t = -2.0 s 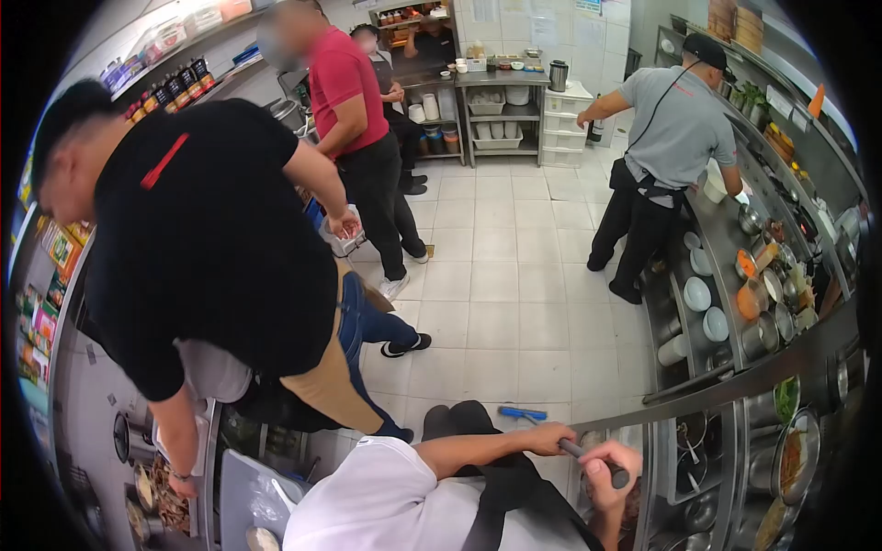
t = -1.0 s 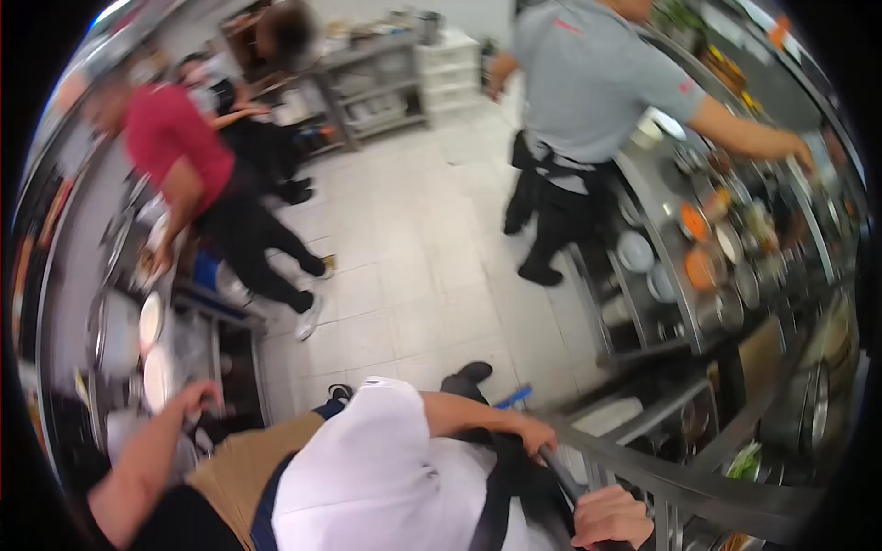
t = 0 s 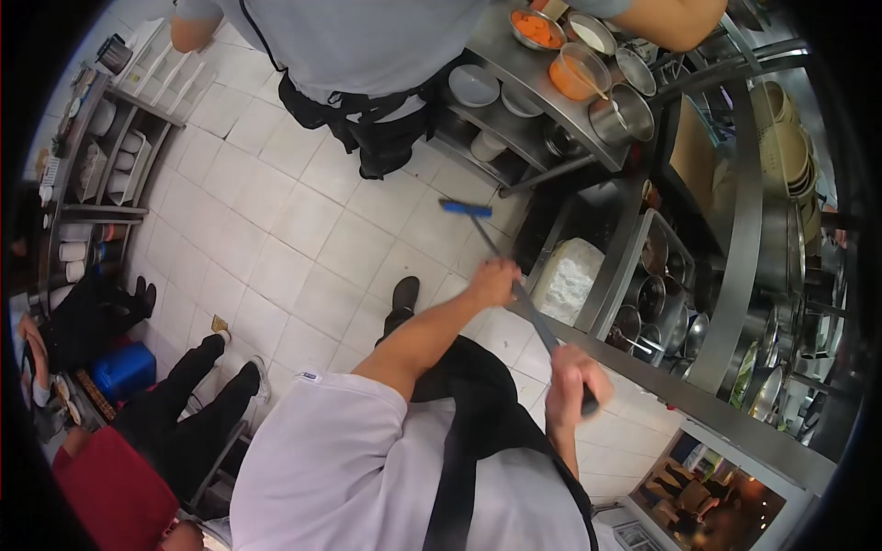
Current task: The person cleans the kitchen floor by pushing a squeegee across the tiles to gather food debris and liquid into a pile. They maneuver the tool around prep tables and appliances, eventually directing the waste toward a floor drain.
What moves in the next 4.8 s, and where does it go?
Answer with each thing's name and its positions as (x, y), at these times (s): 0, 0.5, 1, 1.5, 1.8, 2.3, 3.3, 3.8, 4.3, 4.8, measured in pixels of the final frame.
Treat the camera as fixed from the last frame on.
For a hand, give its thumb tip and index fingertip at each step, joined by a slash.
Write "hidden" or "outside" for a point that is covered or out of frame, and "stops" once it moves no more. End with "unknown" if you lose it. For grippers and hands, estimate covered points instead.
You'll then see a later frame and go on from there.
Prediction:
blue floor squeegee with long gray handle: (521, 296) (522, 298) (498, 325) (486, 322) (537, 402) (577, 465) (529, 485) (496, 528) (488, 513) (551, 484)
left hand: (509, 296)/(513, 282) (515, 297)/(518, 281) (495, 320)/(491, 316) (465, 296)/(462, 289) (509, 365)/(507, 357) (553, 419)/(546, 415) (534, 446)/(535, 438) (513, 470)/(500, 466) (469, 479)/(466, 477) (557, 437)/(554, 425)
right hand: (572, 369)/(567, 382) (624, 412)/(610, 421) (573, 421)/(574, 426) (554, 424)/(557, 422) (603, 488)/(602, 481) (631, 530)/(632, 521) (573, 548)/(572, 543) outside (516, 506)/(520, 503) (617, 527)/(619, 521)

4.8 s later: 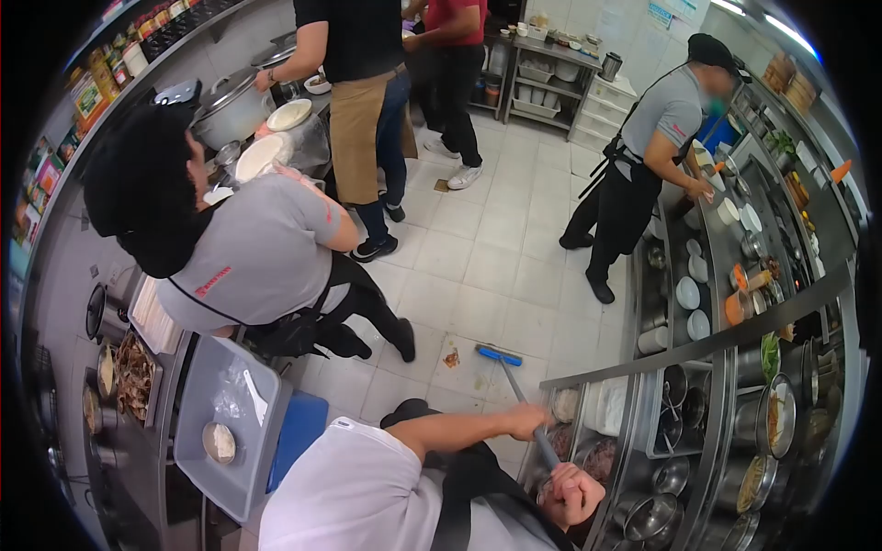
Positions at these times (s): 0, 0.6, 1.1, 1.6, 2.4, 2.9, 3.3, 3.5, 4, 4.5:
blue floor squeegee with long gray handle: (528, 410) (545, 418) (554, 414) (550, 415) (558, 426) (549, 435) (511, 365) (485, 355) (504, 395) (492, 382)
left hand: (534, 434)/(547, 422) (547, 422)/(549, 411) (566, 414)/(560, 411) (562, 415)/(558, 410) (554, 428)/(561, 424) (551, 434)/(543, 432) (510, 357)/(510, 356) (478, 357)/(479, 351) (498, 414)/(499, 406) (489, 402)/(490, 391)
right hand: (571, 481)/(564, 493) (577, 443)/(573, 454) (588, 403)/(585, 428) (575, 408)/(574, 429) (586, 433)/(585, 453) (576, 478)/(576, 488) (543, 401)/(540, 415) (512, 388)/(511, 401) (544, 443)/(550, 459) (511, 415)/(517, 433)

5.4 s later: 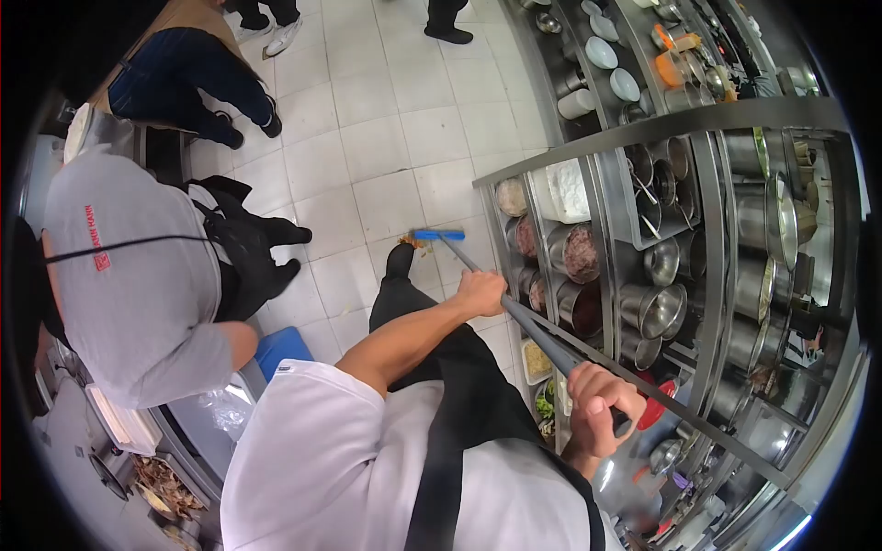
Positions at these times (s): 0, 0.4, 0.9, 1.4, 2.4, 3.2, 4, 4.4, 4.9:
blue floor squeegee with long gray handle: (510, 304) (531, 292) (567, 371) (535, 341) (524, 356) (519, 368) (574, 394) (563, 420) (403, 395)
left hand: (499, 307)/(494, 297) (507, 271)/(505, 259) (544, 326)/(530, 318) (521, 312)/(506, 293) (528, 341)/(527, 330) (516, 317)/(505, 318) (571, 348)/(565, 340) (530, 346)/(522, 344) (377, 339)/(372, 341)
right hand: (596, 402)/(596, 413) (599, 379)/(599, 387) (646, 456)/(634, 459) (610, 413)/(607, 422) (565, 483)/(562, 474) (591, 469)/(591, 462) (601, 446)/(607, 442) (642, 537)/(648, 520) (510, 457)/(515, 458)

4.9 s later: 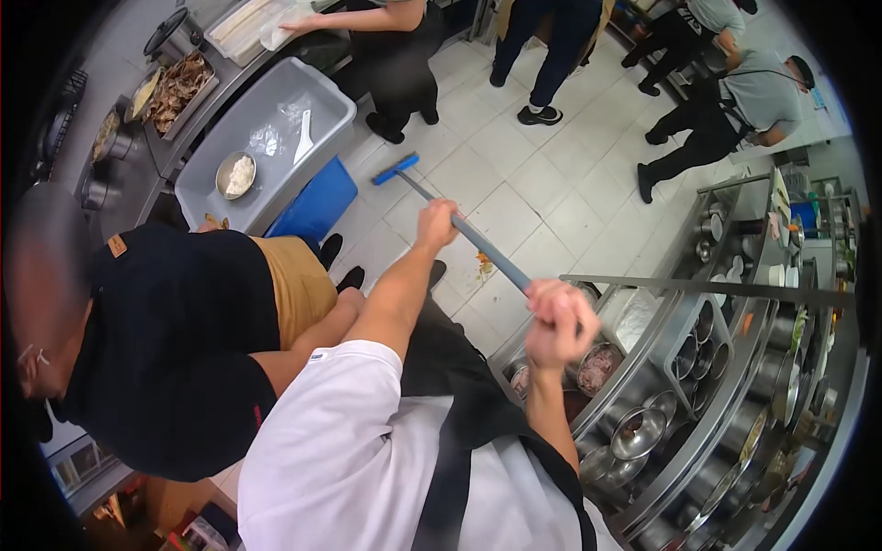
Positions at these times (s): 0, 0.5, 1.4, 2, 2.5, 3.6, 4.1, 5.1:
blue floor squeegee with long gray handle: (469, 231) (498, 255) (500, 226) (519, 252) (491, 185) (513, 338) (477, 427) (461, 443)
left hand: (459, 219)/(454, 217) (490, 267)/(486, 261) (493, 241)/(489, 238) (506, 278)/(503, 274) (483, 199)/(481, 188) (500, 337)/(496, 331) (472, 410)/(476, 398) (462, 426)/(468, 418)
right hand: (562, 296)/(550, 315) (594, 307)/(587, 330) (619, 262)/(604, 294) (636, 289)/(621, 319) (545, 204)/(535, 222) (528, 444)/(527, 447) (480, 519)/(471, 522) (437, 518)/(424, 519)

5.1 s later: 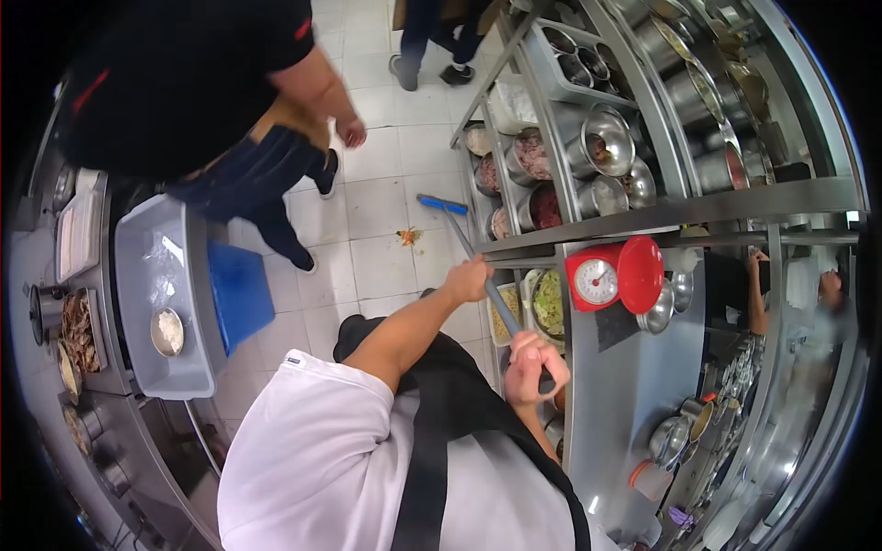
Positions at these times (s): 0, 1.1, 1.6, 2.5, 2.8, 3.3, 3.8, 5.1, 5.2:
blue floor squeegee with long gray handle: (489, 288) (322, 346) (280, 365) (255, 368) (264, 380) (383, 485) (345, 452) (337, 448) (324, 468)
left hand: (487, 289)/(484, 279) (362, 336)/(359, 328) (332, 339)/(326, 335) (301, 349)/(300, 341) (296, 359)/(293, 351) (391, 444)/(390, 434) (363, 396)/(362, 385) (361, 428)/(363, 418) (349, 449)/(349, 438)
right hand: (533, 348)/(527, 365) (294, 441)/(309, 453) (236, 487)/(260, 494) (216, 485)/(238, 490) (250, 475)/(268, 481) outside outside (311, 535)/(313, 537) (295, 550)/outside

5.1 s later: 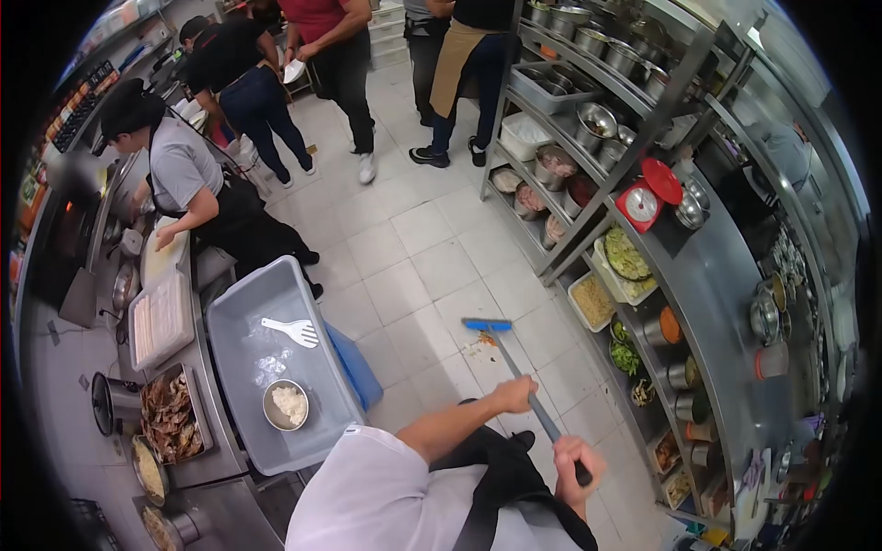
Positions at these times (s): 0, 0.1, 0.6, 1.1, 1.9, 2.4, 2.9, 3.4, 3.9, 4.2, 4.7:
blue floor squeegee with long gray handle: (532, 399) (530, 419) (570, 395) (560, 429) (638, 418) (665, 401) (673, 452) (675, 437) (663, 483) (648, 506) (643, 462)
left hand: (531, 406)/(529, 397) (530, 425)/(525, 416) (559, 393)/(557, 388) (540, 425)/(538, 421) (603, 417)/(604, 410) (629, 388)/(629, 373) (631, 449)/(632, 437) (642, 426)/(643, 408) (629, 480)/(636, 472) (605, 504)/(606, 500) (607, 461)/(612, 456)
right hand: (565, 454)/(564, 465) (557, 480)/(561, 489) (602, 434)/(600, 446) (614, 488)/(610, 487) (681, 464)/(685, 472) (704, 445)/(706, 451) (718, 500)/(716, 508) (714, 477)/(706, 485) (692, 536)/(682, 539) outside (677, 513)/(666, 520)

